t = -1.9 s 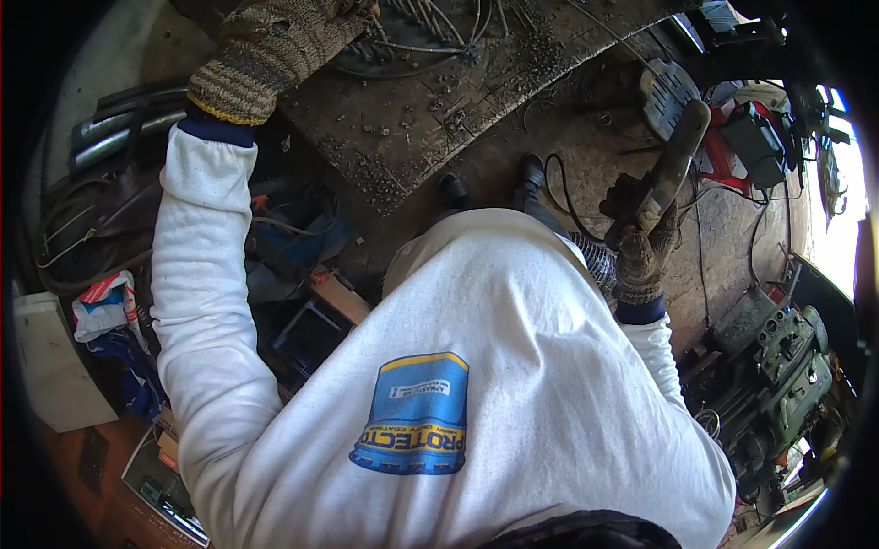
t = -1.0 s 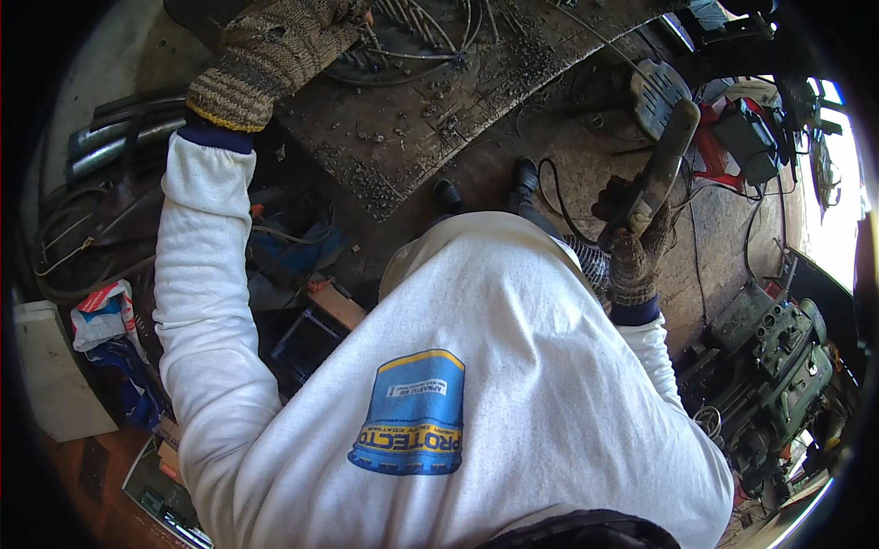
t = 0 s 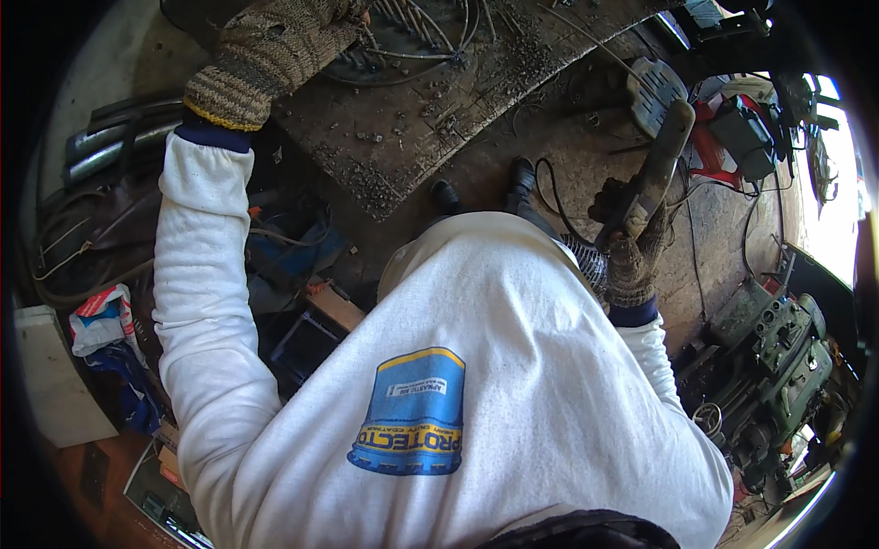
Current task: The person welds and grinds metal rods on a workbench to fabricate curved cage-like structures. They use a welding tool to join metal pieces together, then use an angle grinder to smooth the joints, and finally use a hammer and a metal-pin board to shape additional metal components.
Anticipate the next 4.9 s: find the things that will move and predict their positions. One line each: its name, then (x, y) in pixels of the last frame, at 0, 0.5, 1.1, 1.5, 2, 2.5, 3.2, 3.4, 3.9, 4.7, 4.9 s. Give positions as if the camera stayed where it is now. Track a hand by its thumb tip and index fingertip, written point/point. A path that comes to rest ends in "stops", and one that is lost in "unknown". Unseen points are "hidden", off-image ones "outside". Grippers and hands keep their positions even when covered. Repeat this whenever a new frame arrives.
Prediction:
welding electrode holder with electrode: (657, 170) (638, 189) (618, 193) (617, 189) (618, 183) (613, 178) (578, 163) (573, 160) (573, 158) (549, 160) (541, 165)
right hand: (616, 236)/(643, 174) (603, 264)/(630, 190) (585, 268)/(615, 193) (580, 269)/(614, 188) (586, 263)/(616, 180) (584, 259)/(614, 176) (560, 241)/(598, 156) (554, 240)/(596, 153) (556, 237)/(593, 154) (534, 236)/(590, 145) (532, 237)/(591, 142)

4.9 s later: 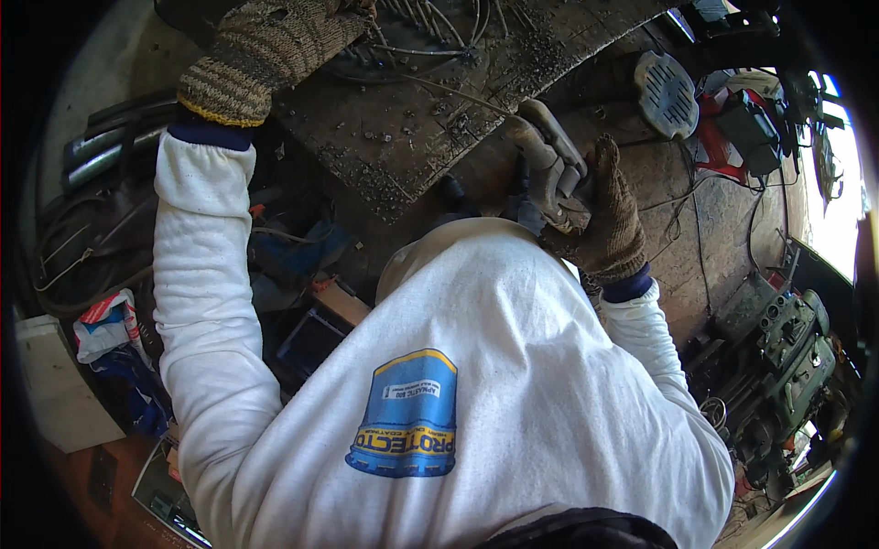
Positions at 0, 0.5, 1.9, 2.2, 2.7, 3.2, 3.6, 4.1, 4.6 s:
welding electrode holder with electrode: (549, 165) (545, 163) (529, 161) (532, 159) (534, 160) (530, 168) (534, 167) (529, 161) (527, 161)
left hand: (366, 12)/outside (367, 11)/outside outside outside outside outside (347, 13)/outside (362, 18)/(353, 3) outside
right hand: (540, 237)/(600, 141) (538, 236)/(598, 141) (534, 223)/(572, 134) (535, 207)/(547, 159) (551, 179)/(540, 155) (537, 219)/(586, 133) (542, 225)/(597, 134) (536, 225)/(594, 132) (529, 208)/(569, 139)

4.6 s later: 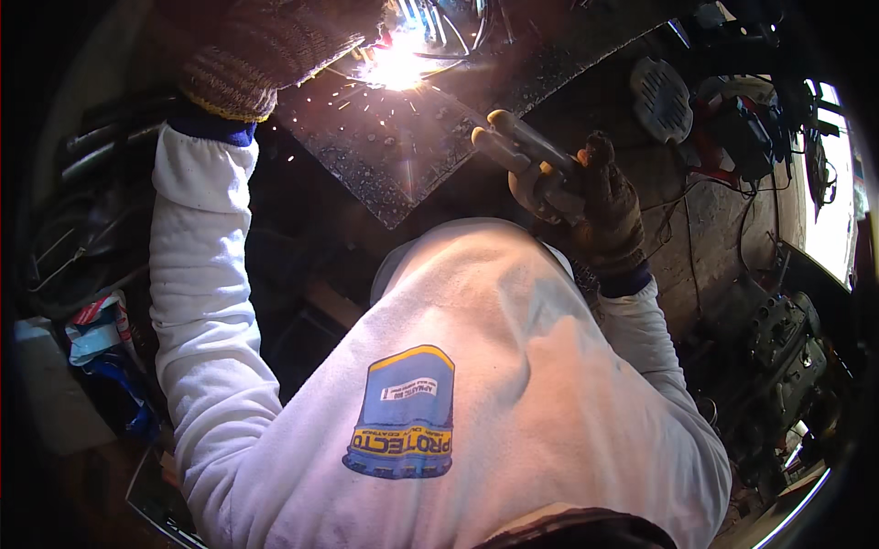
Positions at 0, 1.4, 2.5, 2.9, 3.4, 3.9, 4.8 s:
welding electrode holder with electrode: (533, 165) (530, 161) (539, 161) (579, 198) (659, 194) (676, 192) (705, 175)
left hand: outside (375, 10)/outside (373, 8)/outside (376, 12)/outside (364, 13)/outside (372, 9)/outside (386, 11)/outside
right hand: (533, 212)/(576, 144) (536, 225)/(588, 131) (543, 190)/(554, 159) (550, 244)/(646, 172) (594, 238)/(674, 184) (618, 230)/(673, 181) (642, 210)/(687, 164)

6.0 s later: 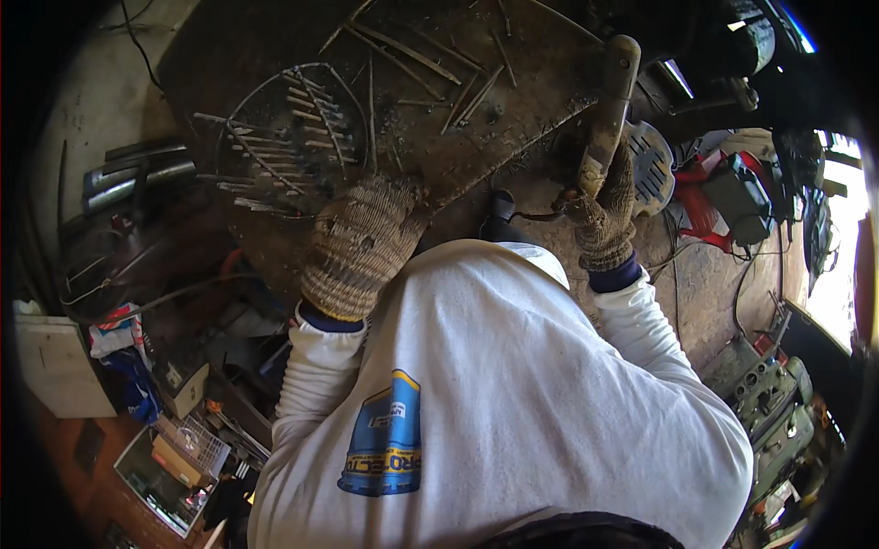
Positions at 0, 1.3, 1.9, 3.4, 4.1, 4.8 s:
welding electrode holder with electrode: (607, 121) (607, 89) (610, 97) (570, 116) (564, 257) (594, 234)
short metal rod: (459, 104) (447, 111) hidden (214, 261) (267, 204) (283, 201)
left hand: (419, 216)/(415, 193) (415, 123)/(415, 120) (387, 161)/(371, 150) (188, 283)/(174, 266) (255, 207)/(247, 188) (271, 202)/(261, 183)
right hand: (569, 191)/(601, 119) (586, 161)/(605, 92) (587, 171)/(608, 98) (540, 210)/(567, 125) (511, 327)/(561, 248) (547, 306)/(585, 232)

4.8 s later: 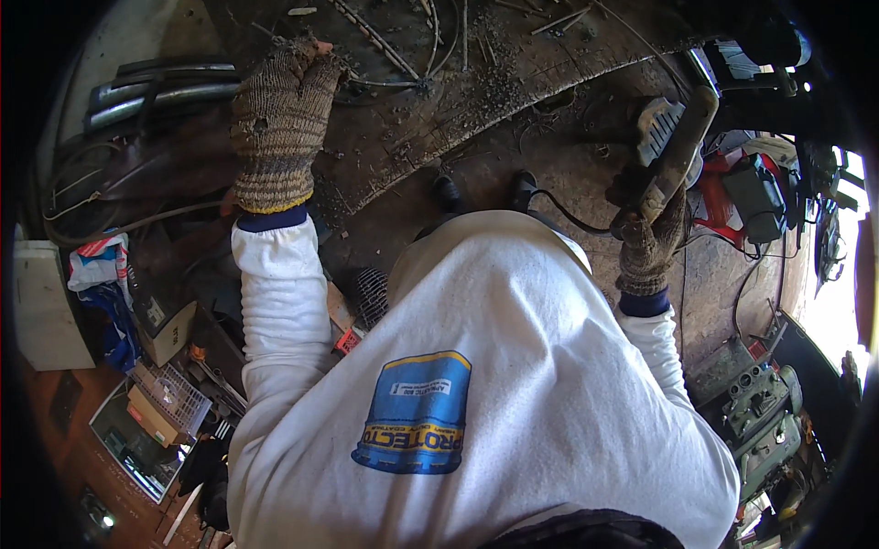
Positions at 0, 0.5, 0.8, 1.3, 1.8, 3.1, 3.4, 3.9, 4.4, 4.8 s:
welding electrode holder with electrode: (679, 156) (678, 146) (679, 145) (678, 134) (678, 136) (663, 145) (665, 145) (664, 182) (616, 182) (579, 177)
left hand: (331, 71)/(323, 49) (337, 56)/(324, 41) (334, 52)/(318, 42) (335, 48)/(314, 41) (322, 42)/(310, 20) unknown
right hand: (639, 217)/(661, 161) (635, 209)/(661, 152) (636, 206)/(659, 150) (642, 193)/(662, 143) (641, 194)/(664, 144) (612, 208)/(647, 153) (615, 209)/(649, 155) (618, 249)/(653, 178) (582, 268)/(630, 169) (548, 264)/(609, 154)

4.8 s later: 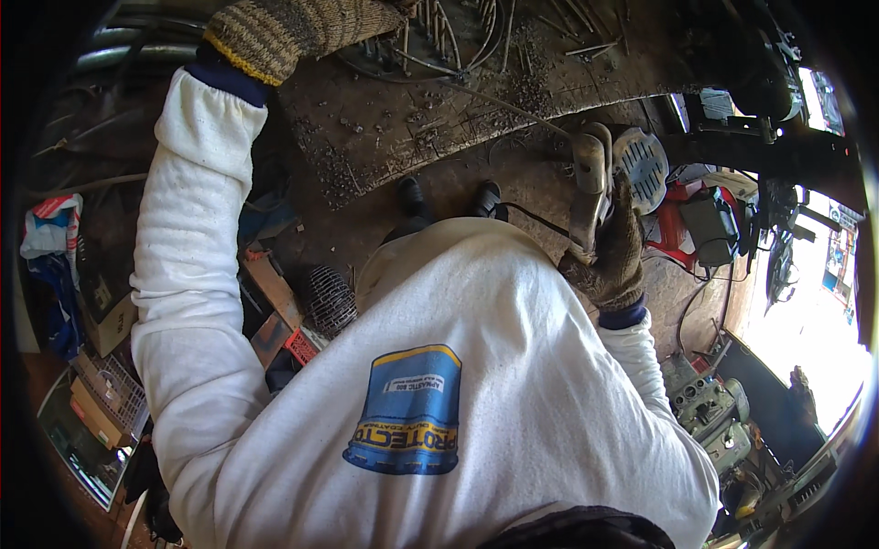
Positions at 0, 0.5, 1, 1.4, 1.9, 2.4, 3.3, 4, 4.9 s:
welding electrode holder with electrode: (591, 189) (556, 174) (530, 170) (516, 175) (503, 181) (494, 176) (478, 165) (470, 157) (485, 155)
left hand: (383, 33)/(384, 17) (365, 40)/(370, 21) (356, 42)/(366, 21) (353, 35)/(367, 13) (343, 25)/(365, 3) (342, 22)/outside (353, 13)/outside outside (385, 1)/outside
right hand: (556, 266)/(616, 172) (539, 248)/(600, 153) (523, 251)/(581, 158) (513, 260)/(583, 157) (504, 263)/(570, 164) (498, 256)/(566, 158) (500, 249)/(534, 166) (486, 248)/(512, 159) (510, 246)/(534, 194)

